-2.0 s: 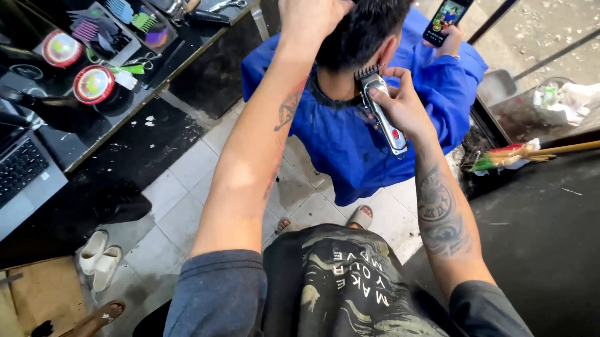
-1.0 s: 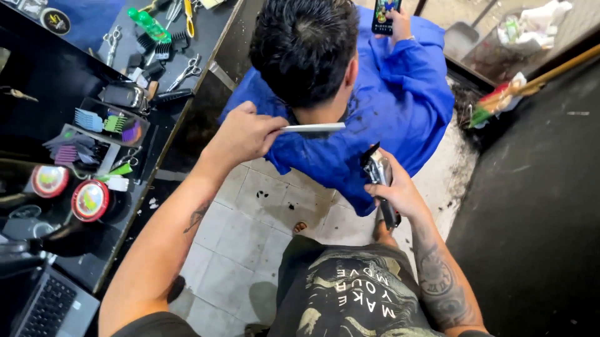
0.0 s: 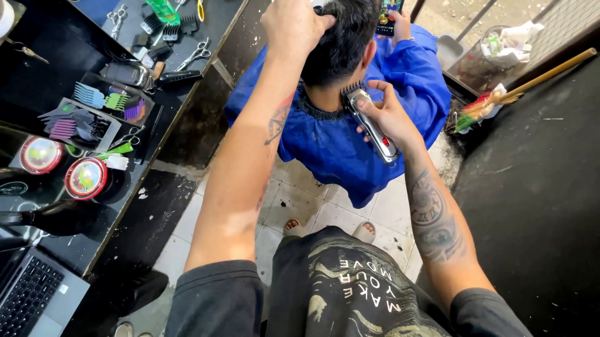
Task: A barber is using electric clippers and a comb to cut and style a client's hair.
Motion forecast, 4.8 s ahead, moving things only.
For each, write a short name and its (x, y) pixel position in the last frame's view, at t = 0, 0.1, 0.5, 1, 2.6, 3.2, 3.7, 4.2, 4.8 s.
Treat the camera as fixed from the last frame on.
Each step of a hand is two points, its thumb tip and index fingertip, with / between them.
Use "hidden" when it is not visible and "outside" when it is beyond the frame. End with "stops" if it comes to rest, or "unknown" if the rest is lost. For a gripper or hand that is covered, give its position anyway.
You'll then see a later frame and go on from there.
silver electric hair clippers: (371, 124) (372, 127) (366, 124) (369, 128) (339, 128) (329, 126) (334, 167) (437, 202) (484, 104)
white comb: (319, 8) (320, 7) outside (322, 2) hidden hidden outside (314, 85) outside
left hand: (332, 16)/outside (331, 16)/outside (332, 17)/(309, 11) (333, 15)/outside unknown
right hand: (357, 101)/(367, 88) (354, 103)/(364, 92) (352, 103)/(363, 90) (353, 105)/(364, 91) (335, 102)/(358, 89) (323, 99)/(352, 92) (330, 149)/(355, 129) (420, 196)/(448, 171) (470, 101)/(473, 68)

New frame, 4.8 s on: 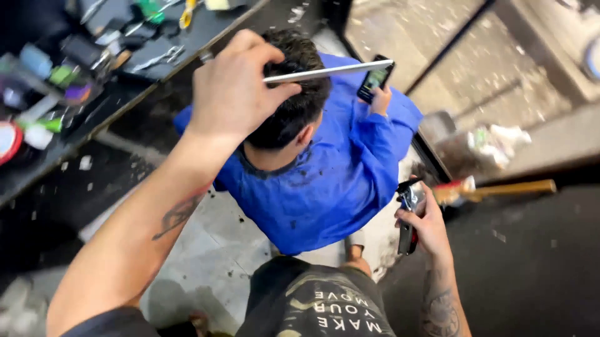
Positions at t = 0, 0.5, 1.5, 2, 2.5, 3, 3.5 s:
silver electric hair clippers: (409, 215) (371, 170) (345, 131) (346, 126) (405, 243) (383, 271) (368, 262)
white comb: (324, 72) (302, 76) (264, 67) (285, 56) (196, 298) (138, 179) (136, 80)
left hand: (295, 86)/(276, 61) (285, 98)/(266, 72) (263, 82)/(236, 70) (275, 85)/(255, 62) (222, 295)/(216, 301) (173, 195)/(172, 198) (173, 106)/(176, 113)
right hand: (396, 209)/(413, 176) (361, 178)/(351, 143) (323, 122)/(322, 95) (342, 141)/(331, 98) (388, 248)/(406, 226) (364, 267)/(390, 250) (359, 250)/(385, 243)

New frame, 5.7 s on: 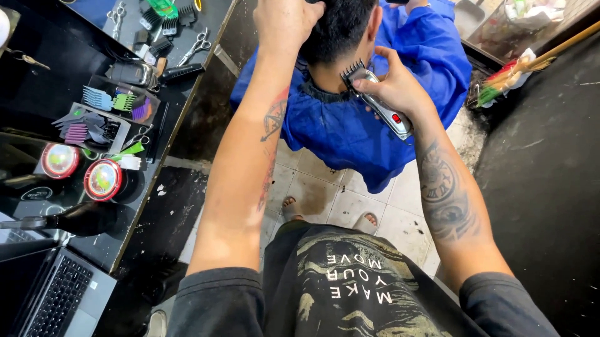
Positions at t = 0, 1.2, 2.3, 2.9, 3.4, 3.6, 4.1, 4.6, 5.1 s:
silver electric hair clippers: (378, 101) (427, 101) (395, 81) (397, 62) (403, 68) (413, 54) (476, 152) (327, 184) (205, 13)
white comb: hidden (252, 47) (296, 74) (294, 72) (293, 71) (281, 74) (325, 106) (247, 225) (202, 111)
right hand: (352, 84)/(370, 52) (411, 104)/(401, 69) (373, 72)/(386, 42) (382, 51)/(391, 29) (384, 54)/(392, 32) (419, 32)/(401, 22) (463, 164)/(470, 139) (311, 187)/(316, 156) (217, 19)/(205, 5)

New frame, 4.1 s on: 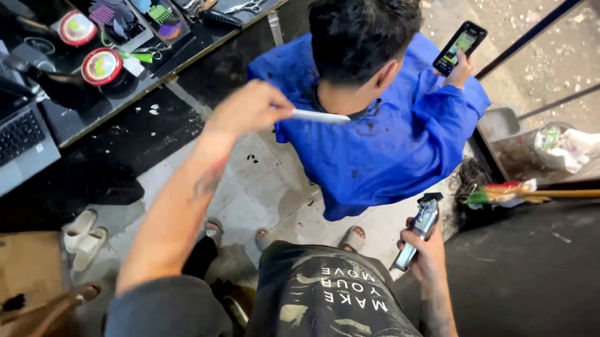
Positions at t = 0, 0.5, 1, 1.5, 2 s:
silver electric hair clippers: (418, 231) (282, 182) outside outside outside
white comb: (315, 116) (202, 178) (218, 60) (261, 10) (261, 7)
left hand: (286, 115)/(289, 115) (188, 197)/(195, 204) (196, 74)/(204, 67) (247, 18)/(254, 14) (240, 18)/(246, 8)
right hand: (401, 233)/(420, 217) (266, 176)/(288, 155) outside outside outside

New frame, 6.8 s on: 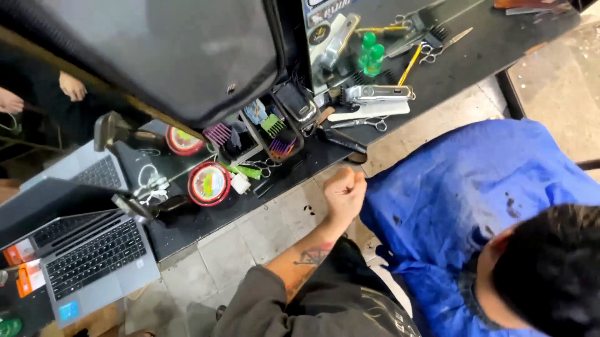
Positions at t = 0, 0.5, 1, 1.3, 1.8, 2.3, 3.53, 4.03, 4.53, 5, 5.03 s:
neck duster brush with black handle and yellow bristles: hidden hidden outside outside outside outside outside (599, 304) (572, 245) (501, 308) (500, 301)
left hand: (361, 172)/(345, 195) (437, 214)/(428, 217) outside outside (597, 280)/(596, 284) (569, 328)/(564, 309) (571, 282)/(570, 268) (565, 279)/(572, 267) outside outside outside

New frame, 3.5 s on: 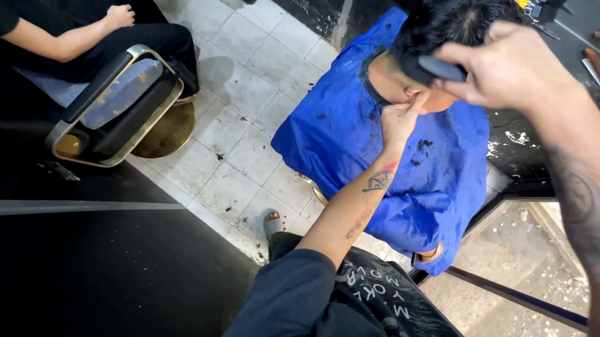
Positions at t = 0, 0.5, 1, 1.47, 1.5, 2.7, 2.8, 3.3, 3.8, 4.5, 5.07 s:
neck duster brush with black handle and yellow bristles: (431, 68) (435, 70) (461, 56) (394, 28) (391, 47) (419, 114) (411, 88) (469, 85) (465, 102) (449, 118) (446, 113)
left hand: (426, 93)/(427, 112) (423, 96)/(430, 111) (289, 157)/(288, 176) (257, 305)/(259, 304) (256, 292)/(257, 293) (260, 247)/(262, 248) (257, 244)/(260, 244) (260, 246)/(263, 248) (255, 231)/(255, 232) (253, 232)/(252, 235) (258, 244)/(261, 246)
right hand: (434, 81)/(446, 65) (445, 90)/(451, 70) (477, 80)/(469, 63) (388, 39)/(406, 17) (386, 59)/(404, 39) (410, 112)/(413, 90) (417, 110)/(431, 83) (464, 116)/(472, 96) (455, 126)/(467, 118) (460, 128)/(468, 121) (444, 129)/(458, 124)

